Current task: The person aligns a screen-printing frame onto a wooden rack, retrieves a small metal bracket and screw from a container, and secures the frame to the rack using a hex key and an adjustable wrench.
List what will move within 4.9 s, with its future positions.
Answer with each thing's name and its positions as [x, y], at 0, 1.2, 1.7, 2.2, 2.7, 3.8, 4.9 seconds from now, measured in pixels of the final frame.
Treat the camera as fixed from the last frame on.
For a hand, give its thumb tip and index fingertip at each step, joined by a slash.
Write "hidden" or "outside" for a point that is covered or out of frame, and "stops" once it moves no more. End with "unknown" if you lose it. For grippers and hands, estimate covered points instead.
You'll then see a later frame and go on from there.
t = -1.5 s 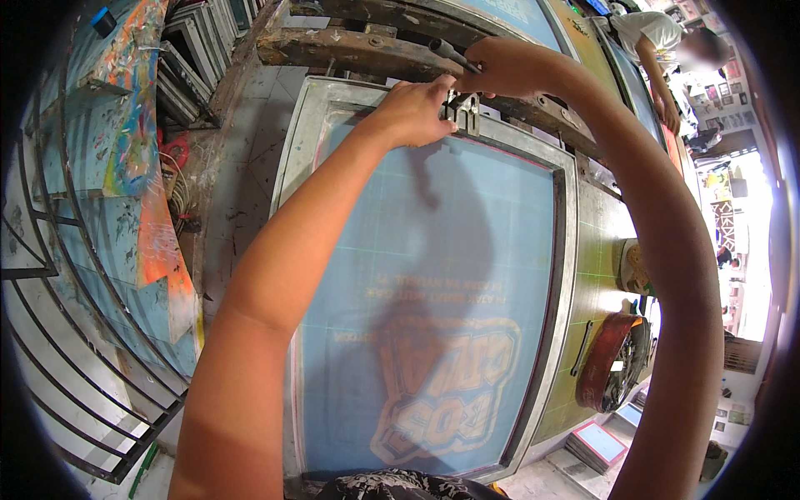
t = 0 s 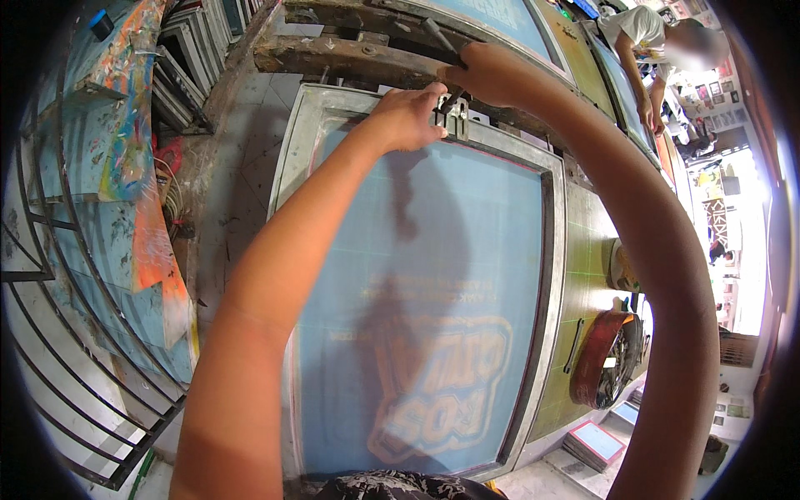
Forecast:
Y-shaped metal socket wrench: [462, 65] [474, 84] [473, 81] [461, 73] [479, 94] [457, 77] [466, 78]
right hand: [452, 79]/[463, 77] [463, 91]/[461, 89] [463, 97]/[464, 93] [455, 92]/[465, 85] [467, 105]/[472, 100] [452, 92]/[463, 84] [442, 81]/[468, 87]

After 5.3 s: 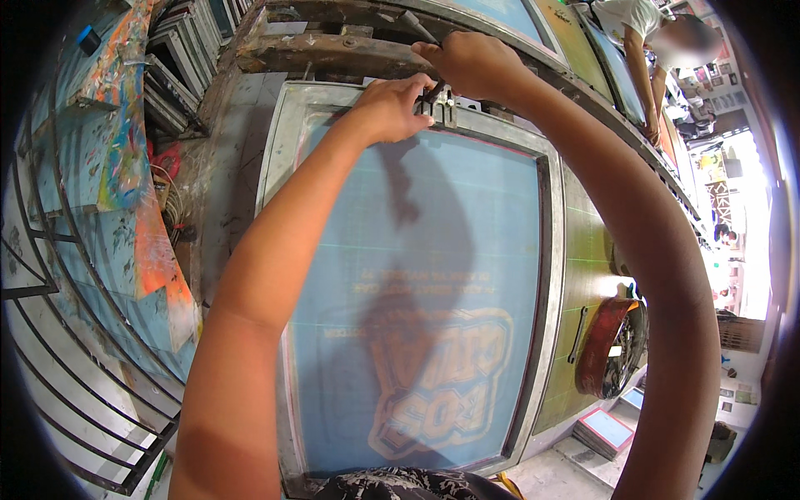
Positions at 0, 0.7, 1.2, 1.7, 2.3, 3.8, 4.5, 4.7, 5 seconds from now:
Y-shaped metal socket wrench: [444, 52] [486, 80] [471, 77] [461, 66] [484, 87] [459, 77] [437, 68] [487, 67] [491, 87]
right hand: [417, 67]/[445, 69] [488, 89]/[482, 73] [482, 81]/[466, 79] [466, 77]/[474, 75] [488, 87]/[477, 86] [454, 88]/[446, 75] [437, 83]/[446, 71] [475, 79]/[478, 73] [486, 88]/[480, 86]

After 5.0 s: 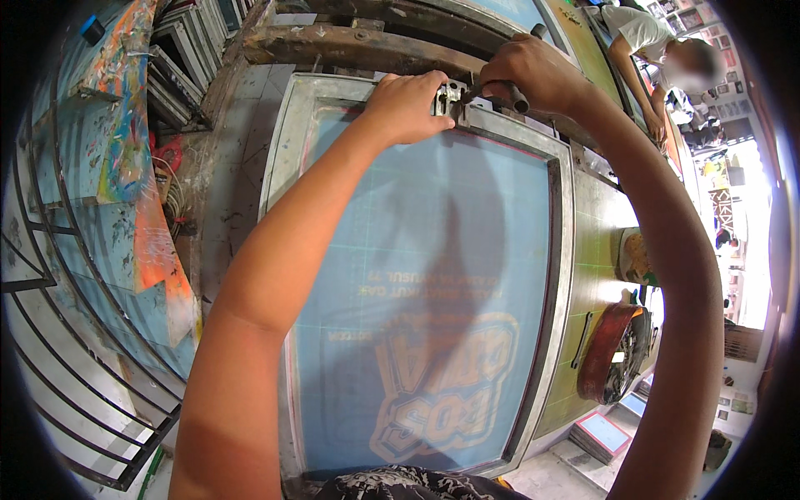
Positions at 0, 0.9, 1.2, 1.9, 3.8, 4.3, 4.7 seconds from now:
Y-shaped metal socket wrench: [508, 87] [478, 62] [510, 69] [560, 397] [571, 392] stops
aluminium screen-printing frame with blue mesh: [422, 275] [422, 275] [422, 275] [422, 275] [414, 295] [413, 289] [406, 294]
left hand: [449, 124]/[443, 81] [449, 121]/[441, 80] [451, 123]/[444, 82] [323, 235]/[310, 176] [282, 450]/[276, 436] [279, 436]/[273, 420] [267, 437]/[266, 420]
right hand: [502, 88]/[496, 86] [471, 72]/[487, 67] [494, 78]/[517, 85] [558, 401]/[565, 383] [524, 427]/[526, 418] [516, 413]/[508, 408] [514, 422]/[504, 413]

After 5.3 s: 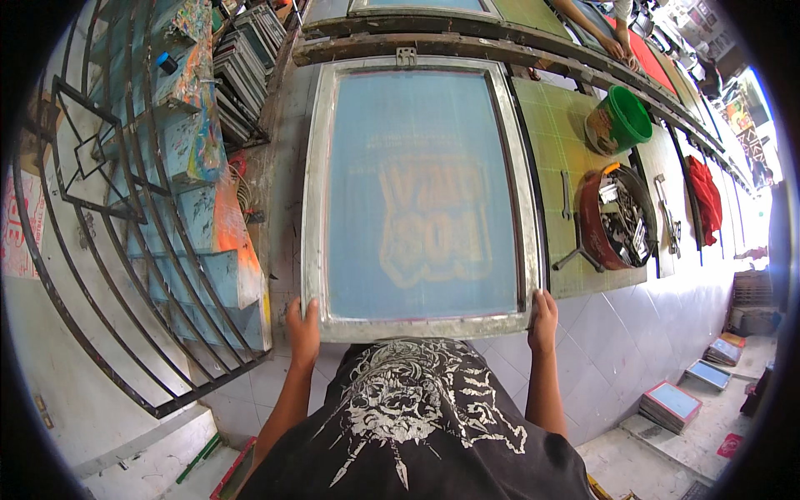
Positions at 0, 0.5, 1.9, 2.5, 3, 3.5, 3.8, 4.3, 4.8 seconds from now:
left hand: [312, 300]/[312, 299] [307, 312]/[304, 307] [300, 260]/[287, 257] [319, 272]/[310, 274] [325, 275]/[315, 276] [322, 279]/[314, 279] [319, 278]/[309, 280] stops
right hand: [538, 291]/[531, 295] [538, 302]/[528, 302] [514, 274]/[510, 273] [529, 275]/[523, 280] [533, 278]/[526, 282] [531, 280]/[525, 289] [532, 279]/[525, 289] [535, 282]/[531, 293] [544, 296]/[532, 291]

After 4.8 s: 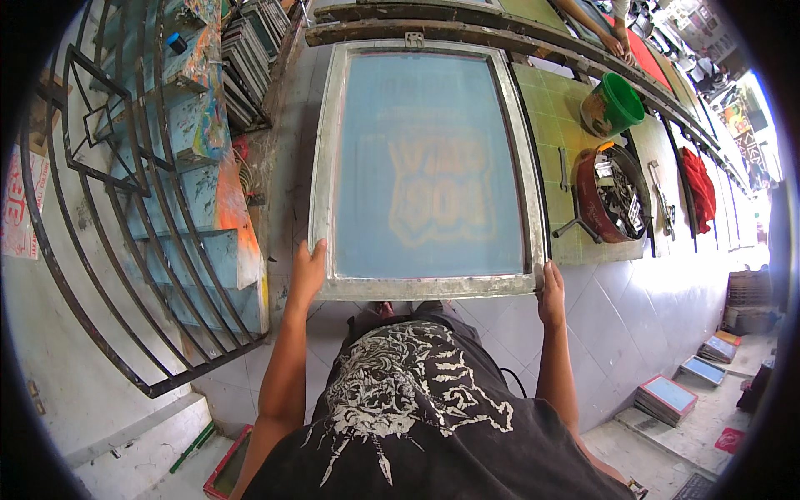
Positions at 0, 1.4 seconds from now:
right hand: [546, 263]/[534, 260] [534, 241]/[532, 256]

